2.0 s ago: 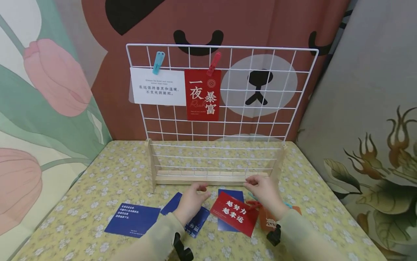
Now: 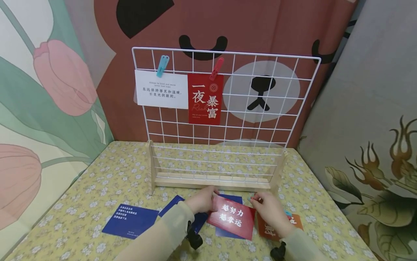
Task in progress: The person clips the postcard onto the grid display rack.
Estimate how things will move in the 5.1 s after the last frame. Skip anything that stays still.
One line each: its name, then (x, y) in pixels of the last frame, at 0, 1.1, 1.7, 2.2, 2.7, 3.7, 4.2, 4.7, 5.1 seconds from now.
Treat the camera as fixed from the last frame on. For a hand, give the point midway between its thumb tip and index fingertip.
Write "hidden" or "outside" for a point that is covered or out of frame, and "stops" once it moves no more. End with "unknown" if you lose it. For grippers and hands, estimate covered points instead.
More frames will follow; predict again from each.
red postcard with two lines of white text: (231, 216) (232, 201) (232, 188) (235, 170) (239, 144) (245, 99) (247, 96) stops
red clothespin: (256, 198) (262, 192) (265, 166) (267, 141) (270, 116) (268, 71) (264, 67) (260, 70) (257, 74)
left hand: (220, 203) (217, 189) (215, 176) (215, 158) (217, 133) (224, 91) (225, 88) stops
right hand: (254, 202) (267, 183) (272, 160) (274, 138) (279, 111) (280, 62) (275, 57) (271, 58) (265, 61)

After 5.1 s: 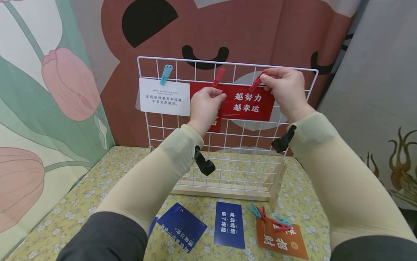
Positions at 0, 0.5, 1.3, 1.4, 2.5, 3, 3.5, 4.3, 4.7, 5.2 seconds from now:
teal clothespin: (254, 211) (254, 211) (254, 211) (254, 211) (254, 211) (254, 211) (251, 203) stops
left hand: (225, 93) (222, 99) (212, 129) (212, 135) (214, 183) (226, 210) (222, 214) (197, 224) (198, 214) (201, 212)
right hand: (264, 71) (266, 72) (276, 108) (274, 118) (263, 183) (257, 206) (254, 210) (251, 207) stops

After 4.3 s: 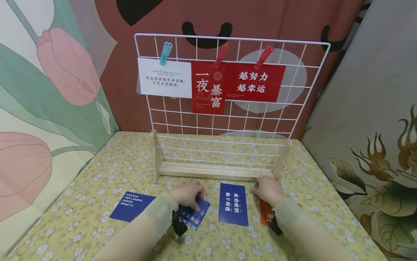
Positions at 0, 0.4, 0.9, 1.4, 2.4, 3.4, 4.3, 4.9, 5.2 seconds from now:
blue postcard with crescent moon: (192, 211) (192, 208) (193, 208) (193, 207) (204, 199) (218, 188) (238, 164) (251, 159) (261, 147)
teal clothespin: (256, 186) (256, 185) (256, 185) (257, 183) (260, 177) (266, 162) (285, 137) (296, 125) (304, 114)
left hand: (202, 206) (203, 197) (206, 196) (205, 191) (200, 178) (207, 169) (223, 148) (238, 139) (248, 127)
right hand: (255, 191) (255, 189) (255, 190) (256, 186) (262, 169) (269, 159) (291, 135) (302, 121) (313, 109)

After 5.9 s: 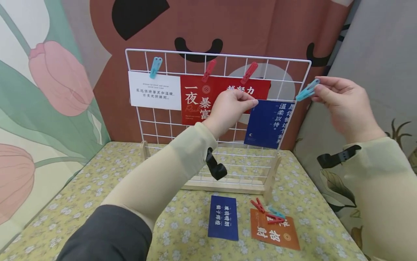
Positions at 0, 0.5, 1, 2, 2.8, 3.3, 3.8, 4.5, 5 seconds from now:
blue postcard with crescent moon: (268, 124) (279, 109) (279, 107) (280, 106) (282, 109) stops
teal clothespin: (308, 91) (315, 73) (297, 73) (290, 77) stops
left hand: (258, 102) (272, 88) (274, 84) (275, 83) (249, 113) (219, 143) (187, 167) (171, 195) (186, 203)
right hand: (319, 83) (326, 64) (307, 62) (298, 66) (303, 69) (299, 99) (275, 152) (258, 200) (259, 205)

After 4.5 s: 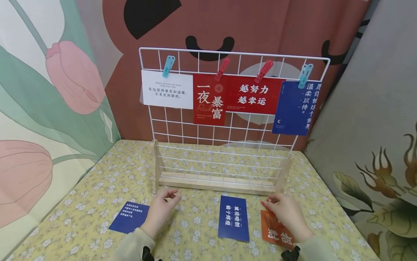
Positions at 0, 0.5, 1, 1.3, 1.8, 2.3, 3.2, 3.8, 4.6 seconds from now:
blue postcard with two lines of large white text: (233, 217) (233, 217) (233, 217) (233, 219) (233, 219) (231, 222) (211, 212) (204, 202) (188, 185)
red clothespin: (268, 203) (268, 203) (268, 202) (267, 201) (264, 201) (261, 200) (251, 194) (236, 183) (223, 167)
left hand: (181, 194) (196, 202) (233, 204) (245, 204) (244, 208) (237, 205) (205, 190) (188, 190) (171, 177)
right hand: (268, 201) (269, 206) (269, 205) (267, 207) (265, 207) (262, 206) (254, 189) (242, 178) (232, 162)

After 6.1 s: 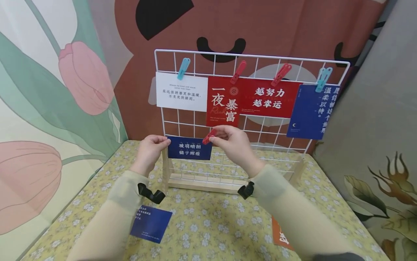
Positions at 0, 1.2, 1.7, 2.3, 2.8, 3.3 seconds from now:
blue postcard with two lines of large white text: (190, 149) (189, 149) (189, 149) (192, 151) (195, 155) (195, 155)
red clothespin: (209, 137) (199, 136) (199, 136) (198, 136) stops
left hand: (170, 141) (171, 140) (170, 140) (170, 140) (172, 148) (185, 171)
right hand: (212, 135) (202, 133) (201, 132) (202, 133) (203, 134) (199, 131)

